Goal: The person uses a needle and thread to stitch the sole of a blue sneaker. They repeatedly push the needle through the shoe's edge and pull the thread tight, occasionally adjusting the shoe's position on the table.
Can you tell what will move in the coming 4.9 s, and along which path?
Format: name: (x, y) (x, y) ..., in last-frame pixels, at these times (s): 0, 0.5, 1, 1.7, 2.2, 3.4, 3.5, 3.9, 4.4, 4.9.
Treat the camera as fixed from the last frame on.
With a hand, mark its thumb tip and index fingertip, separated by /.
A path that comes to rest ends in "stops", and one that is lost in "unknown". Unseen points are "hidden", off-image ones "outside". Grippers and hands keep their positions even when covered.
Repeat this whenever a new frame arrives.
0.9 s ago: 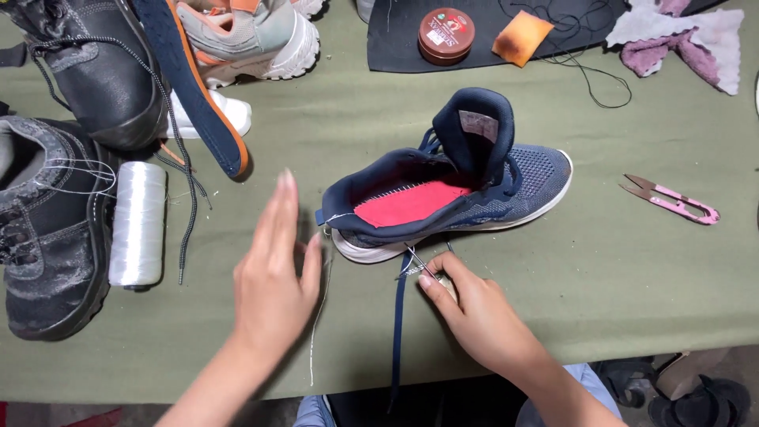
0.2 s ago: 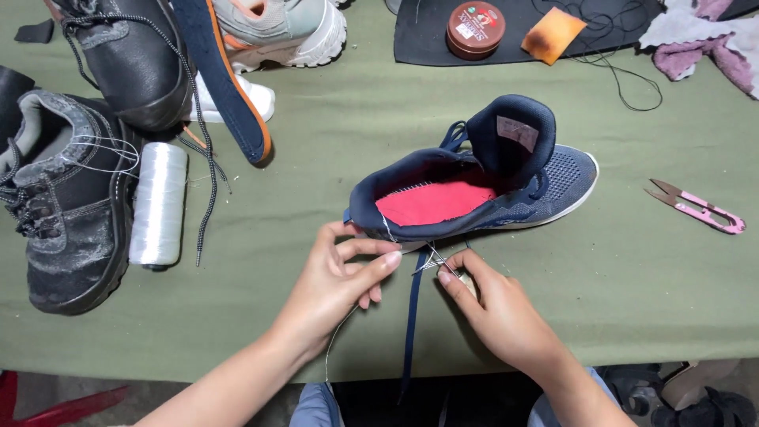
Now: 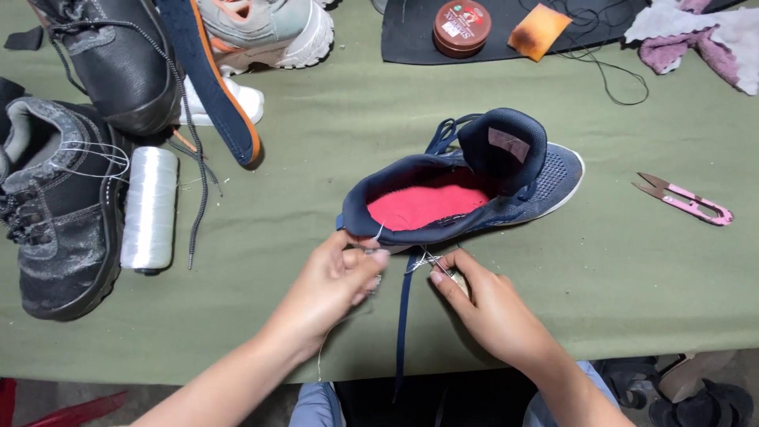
blue sneaker with red lining: (463, 198) (463, 198) (462, 181) (460, 169) (461, 177) (469, 185) (469, 182) (468, 187) (469, 186) (468, 169)
wooden-handled stitching awl: (458, 282) (458, 286) (444, 282) (440, 265) (447, 280) (465, 272) (466, 270) (451, 314) (478, 255) (475, 226)
white stitching thread: (375, 241) (338, 137) (358, 145) stops
left hand: (387, 253)/(371, 248) (176, 91)/(144, 78) (410, 223)/(353, 174) (420, 193)/(341, 169) (416, 193)/(348, 161) (418, 196)/(354, 166) (419, 197)/(356, 166) (418, 196)/(360, 167) (415, 194)/(355, 162) (412, 171)/(361, 133)
right hand: (437, 274)/(439, 283) (438, 278)/(440, 281) (432, 263)/(415, 277) (423, 260)/(425, 263) (432, 269)/(440, 271) (448, 275)/(449, 276) (460, 273)/(459, 275) (433, 274)/(426, 282) (472, 260)/(471, 254) (457, 226)/(463, 232)

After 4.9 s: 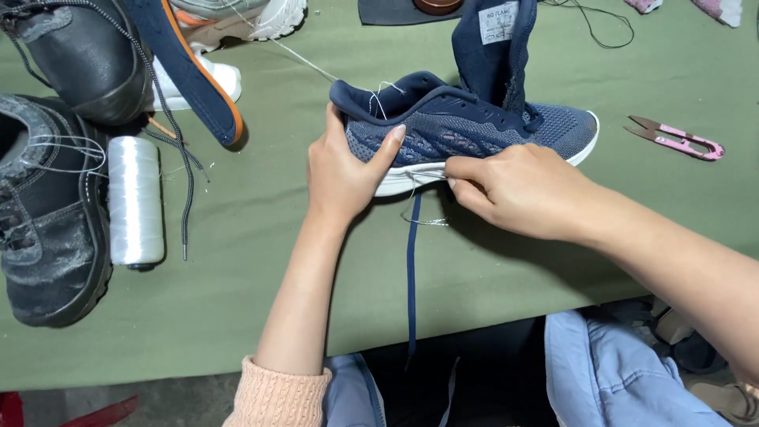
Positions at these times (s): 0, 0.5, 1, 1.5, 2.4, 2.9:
blue sneaker with red lining: (460, 128) (462, 136) (470, 144) (458, 130) stops
wooden-handled stitching awl: (474, 181) (447, 214) (443, 235) (559, 211) (588, 205) (588, 205)
white stitching thread: (323, 71) (323, 71) (323, 71) (323, 71) (333, 164) (341, 106)
left hand: (405, 132)/(348, 98) (430, 156)/(355, 120) (393, 123)/(353, 132) (379, 141)/(348, 126) (236, 154)/(283, 151) (194, 121)/(232, 113)
right hand: (456, 183)/(462, 191) (430, 222)/(430, 214) (435, 250)/(448, 249) (536, 230)/(540, 213) (421, 194)/(428, 197) (438, 211)/(451, 221)

